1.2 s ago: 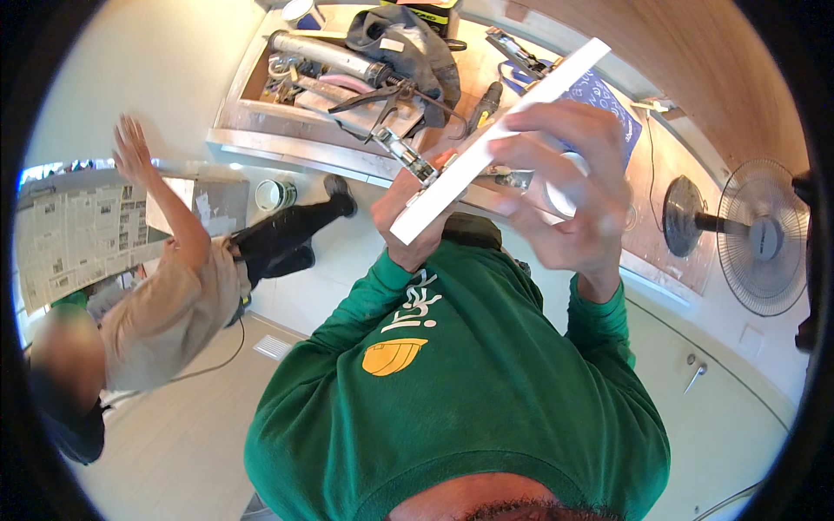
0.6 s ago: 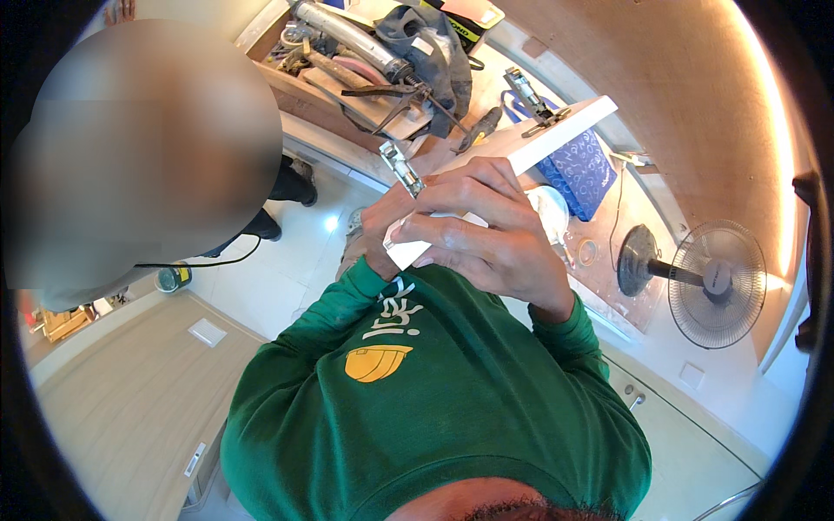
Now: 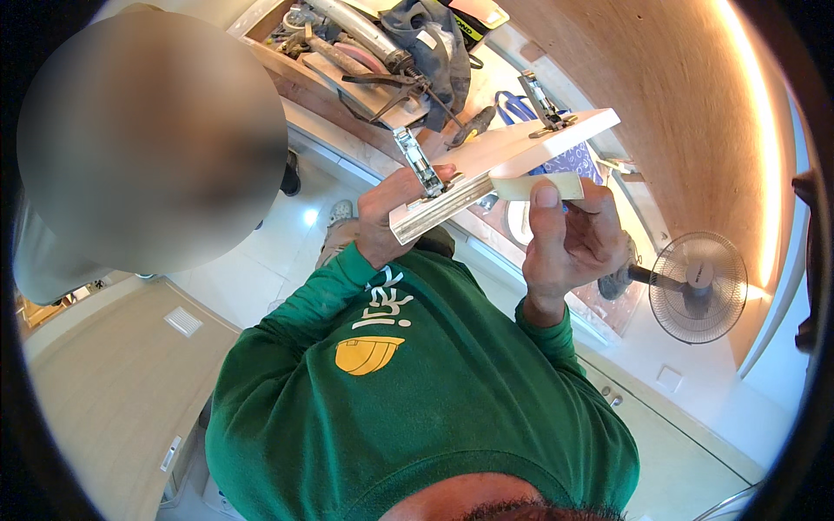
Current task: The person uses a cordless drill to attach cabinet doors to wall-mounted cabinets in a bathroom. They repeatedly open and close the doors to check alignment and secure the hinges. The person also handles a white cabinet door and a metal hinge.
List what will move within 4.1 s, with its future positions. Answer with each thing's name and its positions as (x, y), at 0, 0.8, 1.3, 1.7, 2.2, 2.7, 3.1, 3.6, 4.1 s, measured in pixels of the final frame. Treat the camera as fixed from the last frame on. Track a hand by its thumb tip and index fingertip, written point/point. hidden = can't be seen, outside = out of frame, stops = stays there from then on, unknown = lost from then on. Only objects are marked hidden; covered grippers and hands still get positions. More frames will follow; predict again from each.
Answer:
white plywood cabinet door with hinges: (502, 163) (490, 157) (474, 153) (467, 150) (471, 144) (471, 143) (489, 146) (509, 152) (500, 159)
white edge banding strip: (524, 186) (673, 140) (711, 122) (735, 126) (738, 122) (776, 231) (595, 151) (560, 148) (574, 158)
left hand: (448, 203)/(447, 173) (447, 196)/(440, 168) (432, 197)/(421, 165) (424, 197)/(411, 168) (425, 197)/(412, 173) (426, 194)/(411, 173) (412, 207)/(375, 181) (410, 223)/(428, 197) (419, 222)/(412, 194)
right hand: (537, 188)/(550, 187) (729, 141)/(725, 146) unknown

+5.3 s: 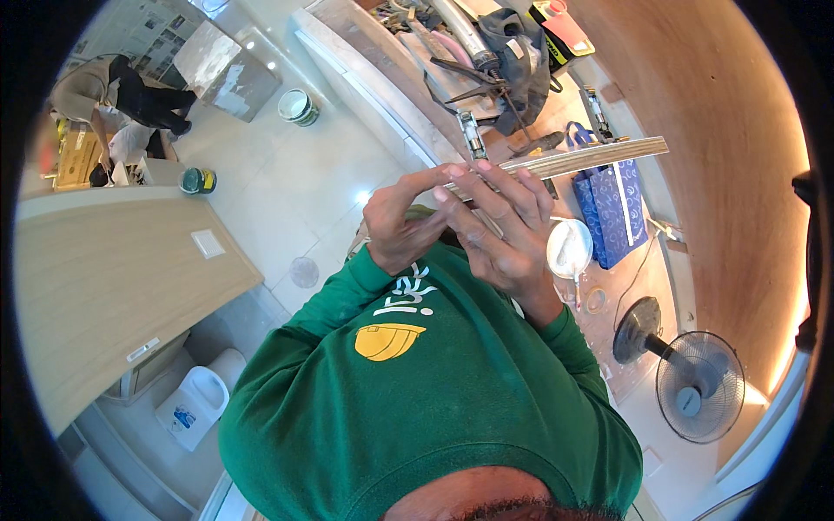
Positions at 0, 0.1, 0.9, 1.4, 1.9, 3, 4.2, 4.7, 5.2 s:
white plywood cabinet door with hinges: (541, 169) (544, 168) (556, 159) (559, 164) (556, 165) (548, 172) (559, 169) (663, 223) (685, 337)
red plastic scraper: (566, 30) (566, 30) (566, 30) (566, 30) (566, 30) (561, 32) (656, 150) (751, 287) (736, 416)
left hand: (461, 199)/(448, 167) (459, 200)/(449, 169) (451, 200)/(441, 183) (450, 203)/(436, 184) (448, 203)/(439, 181) (467, 216)/(466, 172) (487, 195)/(489, 152) (489, 186)/(494, 167) (539, 207)/(553, 204)
right hand: (460, 221)/(438, 193) (460, 221)/(440, 195) (641, 140)/(645, 140) (659, 137)/(647, 157) (645, 141)/(642, 140) (567, 36)/(582, 54) (628, 182)/(640, 156) (709, 295)/(722, 292) (703, 417)/(705, 420)

